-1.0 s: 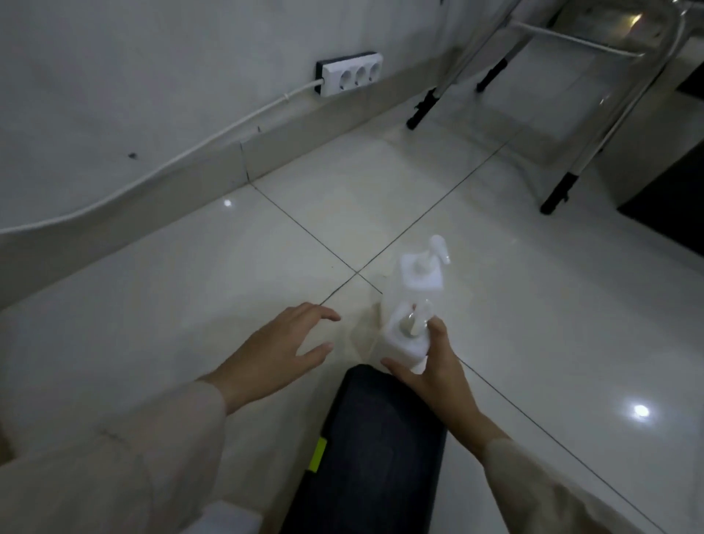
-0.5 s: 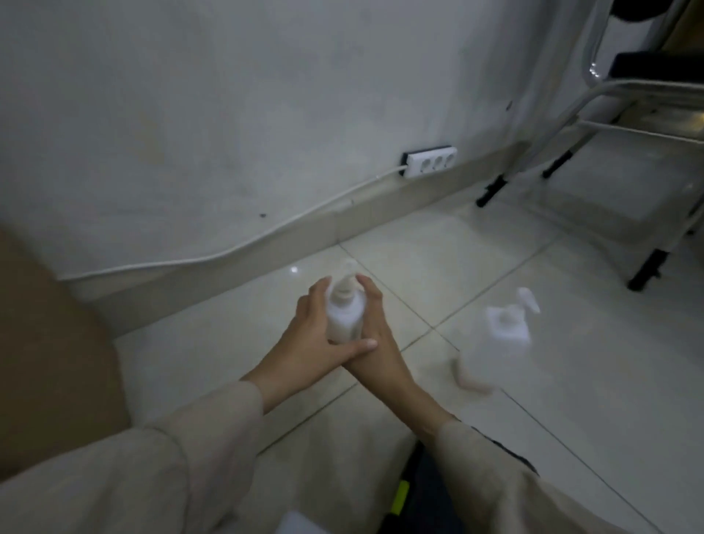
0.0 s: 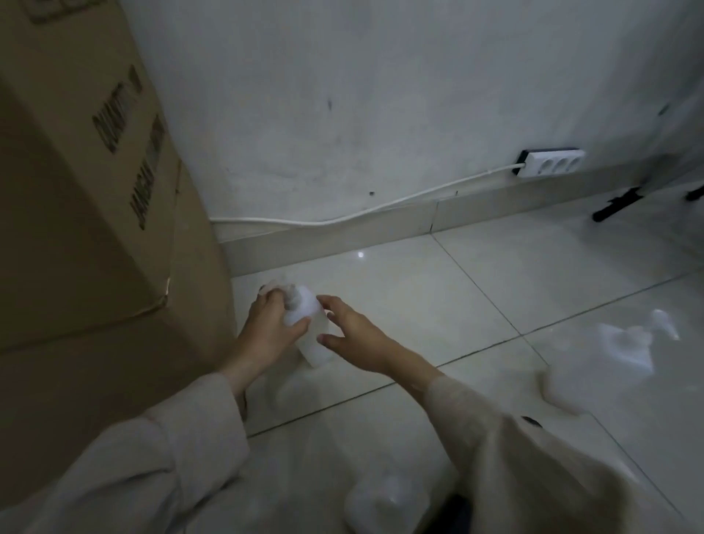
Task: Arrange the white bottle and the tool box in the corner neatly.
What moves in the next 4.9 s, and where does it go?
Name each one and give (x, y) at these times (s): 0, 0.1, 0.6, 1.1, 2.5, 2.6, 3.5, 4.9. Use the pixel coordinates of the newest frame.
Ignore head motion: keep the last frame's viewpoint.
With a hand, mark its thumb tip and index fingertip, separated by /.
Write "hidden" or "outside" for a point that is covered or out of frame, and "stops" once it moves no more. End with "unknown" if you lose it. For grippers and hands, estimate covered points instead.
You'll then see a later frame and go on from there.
white pump bottle: (306, 322) (301, 321) (299, 315) (278, 319) (239, 250) stops
white pump bottle with orange liquid: (386, 503) (386, 503) (386, 503) (345, 414) (238, 287) (237, 281) (245, 279) (245, 279)
white pump bottle: (600, 367) (600, 367) (600, 367) (600, 367) (600, 367) (600, 367) (600, 367) (396, 313)
left hand: (306, 319)/(290, 292) (301, 310)/(290, 285) (308, 310)/(296, 277) (281, 316)/(262, 284) (262, 314)/(231, 289) (254, 310)/(227, 288) (404, 304)/(427, 305) (414, 333)/(385, 280)
right hand: (316, 337)/(318, 300) (341, 348)/(329, 317) (434, 533)/(355, 443) (349, 429)/(341, 367) (255, 303)/(254, 294) (244, 293)/(252, 285) (529, 291)/(509, 276) (405, 285)/(401, 268)

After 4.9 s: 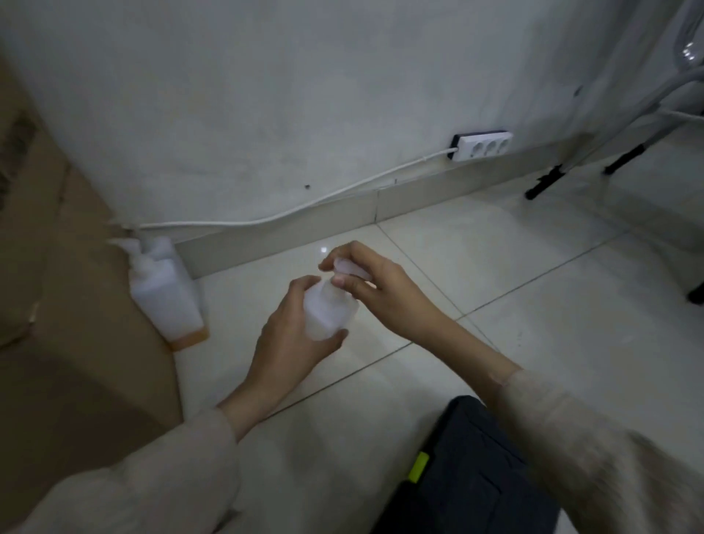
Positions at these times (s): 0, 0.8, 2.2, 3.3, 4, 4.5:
white pump bottle: (328, 308) (179, 322) (168, 329) stops
black tool box with green latch: (471, 484) (471, 484) (471, 484) (301, 387) (239, 317) (233, 287)
left hand: (344, 328)/(310, 276) (171, 351)/(142, 302) (405, 460)/(391, 425) (281, 385)/(264, 383) (273, 371)/(260, 332) (258, 327)/(251, 300)
right hand: (325, 280)/(322, 262) (186, 339)/(196, 321) (514, 455)/(525, 425) (322, 403)/(342, 345) (293, 359)/(278, 319) (288, 320)/(281, 305)

